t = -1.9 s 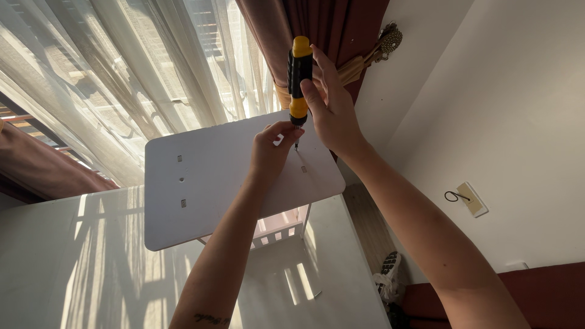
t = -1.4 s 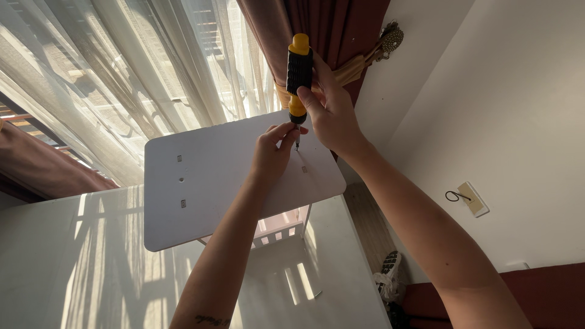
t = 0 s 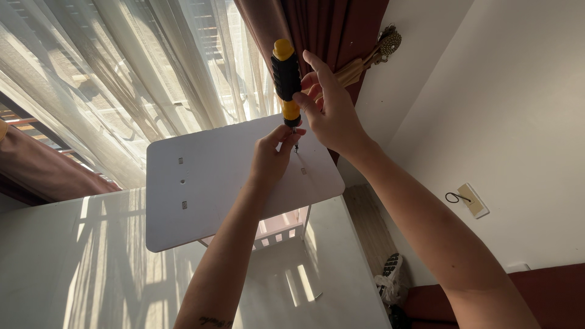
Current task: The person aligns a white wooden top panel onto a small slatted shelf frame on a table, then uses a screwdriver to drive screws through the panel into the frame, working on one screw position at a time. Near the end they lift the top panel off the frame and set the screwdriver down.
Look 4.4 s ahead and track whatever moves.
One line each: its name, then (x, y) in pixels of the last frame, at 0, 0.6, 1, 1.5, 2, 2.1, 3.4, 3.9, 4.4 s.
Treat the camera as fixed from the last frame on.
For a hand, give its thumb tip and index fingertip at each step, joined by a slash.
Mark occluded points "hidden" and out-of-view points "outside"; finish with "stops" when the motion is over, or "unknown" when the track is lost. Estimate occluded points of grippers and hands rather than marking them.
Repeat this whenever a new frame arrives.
yellow and black screwdriver: (289, 94) (298, 99) (303, 101) (299, 99) (296, 100) (292, 99) (287, 98) (292, 95) (294, 98)
left hand: (299, 136)/(297, 129) (301, 138)/(296, 133) (299, 136)/(297, 130) (296, 131)/(300, 124) (302, 126)/(289, 100) (298, 121)/(293, 104) (296, 118)/(295, 104) (298, 120)/(296, 104) (302, 126)/(300, 105)
right hand: (291, 99)/(306, 55) (281, 111)/(307, 59) (286, 102)/(311, 64) (291, 98)/(306, 49) (289, 96)/(309, 40) (286, 98)/(303, 44) (281, 105)/(294, 52) (286, 99)/(299, 50) (279, 107)/(298, 56)

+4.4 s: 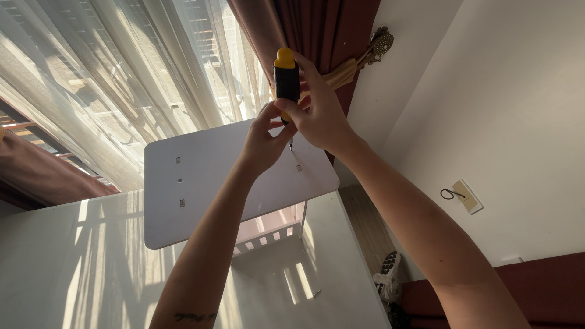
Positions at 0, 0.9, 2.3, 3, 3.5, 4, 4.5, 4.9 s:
yellow and black screwdriver: (288, 96) (294, 95) (290, 99) (350, 104) (360, 164) (364, 184) stops
left hand: (297, 124)/(295, 104) (296, 123)/(294, 106) (300, 124)/(294, 109) (289, 146)/(293, 142) (290, 144)/(279, 145) (290, 143)/(279, 146) (288, 148)/(281, 147) (290, 146)/(284, 141)
right hand: (274, 105)/(290, 55) (282, 101)/(306, 47) (273, 115)/(290, 75) (350, 91)/(354, 74) (368, 141)/(355, 141) (373, 162)/(359, 161) stops

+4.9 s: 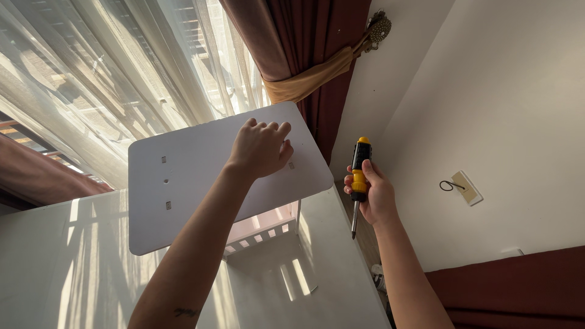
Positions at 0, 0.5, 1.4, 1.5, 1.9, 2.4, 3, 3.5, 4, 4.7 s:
yellow and black screwdriver: (359, 183) (360, 185) (358, 187) (359, 187) (359, 186) (359, 186) (338, 193) (325, 108) (318, 99) (311, 96)
left hand: (284, 143)/(278, 138) (283, 142)/(276, 141) (287, 142)/(278, 139) (291, 141)/(278, 141) (281, 147)/(280, 138) (280, 146)/(275, 135) (260, 217)/(255, 202) (239, 256)/(239, 242) (237, 254)/(238, 241) (236, 157)/(239, 147)
right hand: (369, 159)/(355, 159) (369, 162)/(355, 160) (367, 163)/(353, 163) (367, 163)/(353, 163) (366, 163)/(353, 163) (369, 163)/(355, 162) (339, 169)/(327, 167) (331, 87)/(331, 88) (323, 82)/(326, 80) (314, 81)/(316, 77)

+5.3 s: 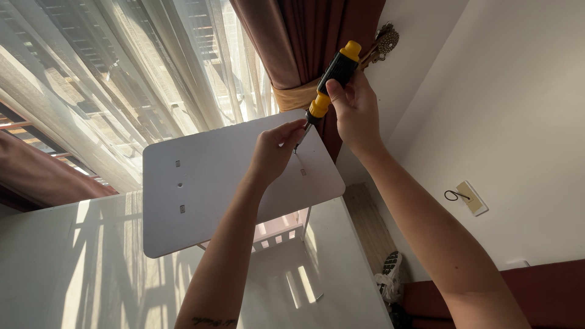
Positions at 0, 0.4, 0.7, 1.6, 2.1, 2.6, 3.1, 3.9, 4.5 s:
yellow and black screwdriver: (325, 95) (322, 92) (317, 90) (311, 97) (298, 92) (295, 89) (296, 90) (304, 93) (303, 93)
left hand: (301, 132)/(304, 121) (300, 137)/(304, 127) (302, 137)/(303, 128) (304, 140)/(297, 134) (300, 136)/(298, 130) stops
right hand: (330, 80)/(331, 76) (325, 80)/(325, 75) (312, 86)/(318, 72) (287, 100)/(308, 66) (283, 101)/(295, 73) (286, 95)/(296, 58) (287, 96)/(301, 54) (298, 89)/(308, 59) (298, 90)/(309, 52)

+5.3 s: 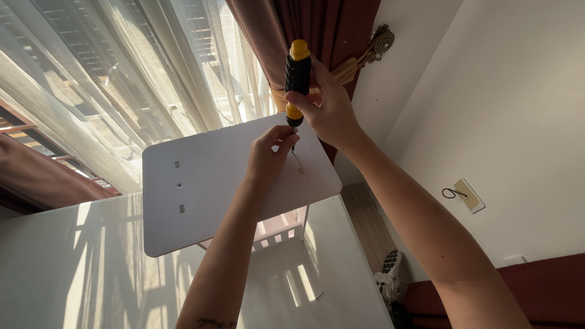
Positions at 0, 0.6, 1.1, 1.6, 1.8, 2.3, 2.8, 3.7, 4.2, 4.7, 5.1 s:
yellow and black screwdriver: (295, 94) (296, 94) (301, 95) (299, 92) (299, 92) (297, 93) (295, 95) (293, 97) (294, 100) (275, 103) (223, 118)
left hand: (295, 135)/(293, 127) (304, 119)/(298, 100) (306, 118)/(303, 94) (303, 112)/(300, 99) (304, 113)/(301, 95) (306, 118)/(301, 103) (289, 114)/(290, 100) (294, 122)/(292, 103) (298, 124)/(283, 96) (294, 125)/(280, 113) (253, 124)/(239, 113)
right hand: (286, 98)/(300, 57) (282, 104)/(303, 61) (281, 104)/(304, 66) (291, 97)/(309, 55) (290, 99)/(310, 58) (284, 104)/(299, 77) (297, 99)/(303, 59) (292, 104)/(295, 70) (285, 110)/(295, 72) (284, 107)/(284, 86) (294, 121)/(295, 112)

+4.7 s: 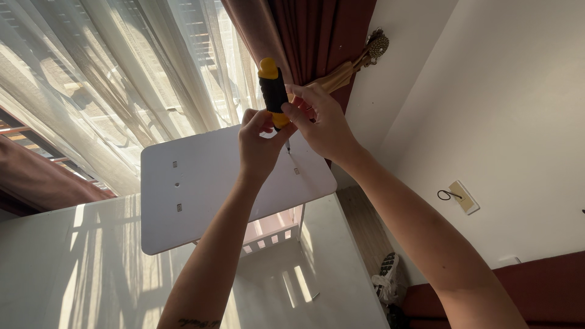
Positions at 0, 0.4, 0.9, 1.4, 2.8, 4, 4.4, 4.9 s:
yellow and black screwdriver: (276, 103) (225, 117) (196, 155) (199, 157) stops
left hand: (295, 125)/(281, 113) (255, 124)/(240, 113) (221, 150)/(207, 142) (224, 152)/(210, 145) stops
right hand: (285, 107)/(285, 87) (295, 121)/(296, 112) (280, 144)/(295, 145) (284, 145)/(300, 142) (284, 152)/(286, 138) (283, 143)/(298, 142) (289, 150)/(284, 134) (288, 150)/(290, 146)

